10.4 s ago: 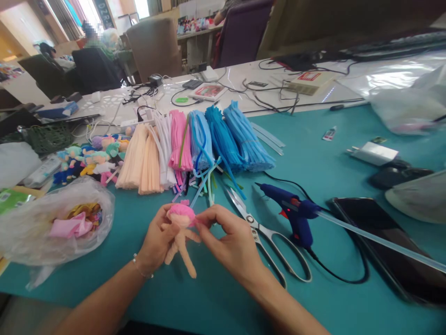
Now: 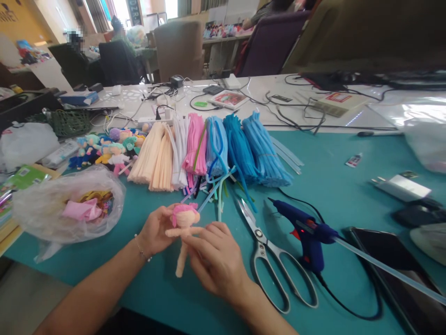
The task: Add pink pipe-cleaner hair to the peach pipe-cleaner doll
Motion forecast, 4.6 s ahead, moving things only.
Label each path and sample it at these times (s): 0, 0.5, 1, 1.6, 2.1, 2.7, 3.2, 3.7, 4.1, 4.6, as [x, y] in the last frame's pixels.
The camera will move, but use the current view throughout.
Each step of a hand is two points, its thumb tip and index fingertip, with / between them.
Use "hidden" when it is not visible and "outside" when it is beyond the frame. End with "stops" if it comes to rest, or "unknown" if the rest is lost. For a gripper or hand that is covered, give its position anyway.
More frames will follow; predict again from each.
peach pipe-cleaner doll with pink hair: [185, 227] [194, 225] [195, 224] [182, 216] [183, 217] [187, 221] [187, 218] stops
short pink pipe-cleaner piece: [174, 221] [190, 226] [193, 226] [217, 234] [223, 247] [223, 247] [223, 247] hidden hidden hidden
blue hot glue gun: [307, 231] [307, 231] [307, 231] [307, 231] [307, 231] [311, 231] [270, 254] [230, 251] stops
left hand: [176, 213]/[184, 208] [189, 221]/[186, 210] [192, 226]/[186, 209] [176, 205]/[174, 199] [175, 203]/[172, 204] [180, 209]/[178, 201] [180, 210]/[175, 201] [180, 211]/[172, 199] [182, 213]/[173, 201] [184, 216]/[174, 202]
right hand: [192, 243]/[179, 239] [189, 230]/[191, 244] [194, 227]/[192, 243] [223, 234]/[226, 249] [233, 248]/[232, 253] [292, 232]/[309, 243] [254, 239]/[251, 234] [218, 244]/[218, 251] stops

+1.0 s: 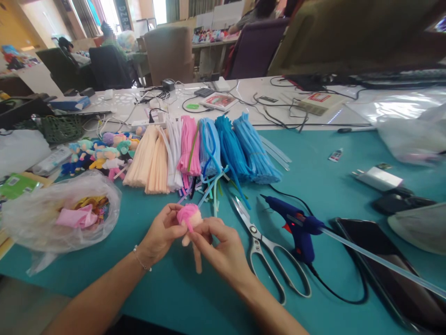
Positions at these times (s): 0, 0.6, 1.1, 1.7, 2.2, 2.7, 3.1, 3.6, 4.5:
peach pipe-cleaner doll with pink hair: [192, 224] [179, 217] [180, 218] [184, 221] [183, 218] stops
short pink pipe-cleaner piece: [190, 226] [213, 232] [219, 245] stops
blue hot glue gun: [297, 224] [297, 224] [297, 224] [299, 223] [263, 247] [225, 248] stops
left hand: [189, 226]/[183, 209] [172, 206]/[170, 201] [171, 205]/[168, 205] [176, 210]/[174, 202] [176, 211]/[172, 202] [176, 212]/[168, 201] [178, 214]/[169, 203] stops
right hand: [191, 227]/[190, 243] [219, 232]/[222, 247] [229, 245]/[228, 250] [283, 225]/[299, 235] [247, 235]/[245, 230] [214, 242]/[215, 249] [212, 241]/[212, 247] [211, 240]/[214, 250] [214, 242]/[216, 250]

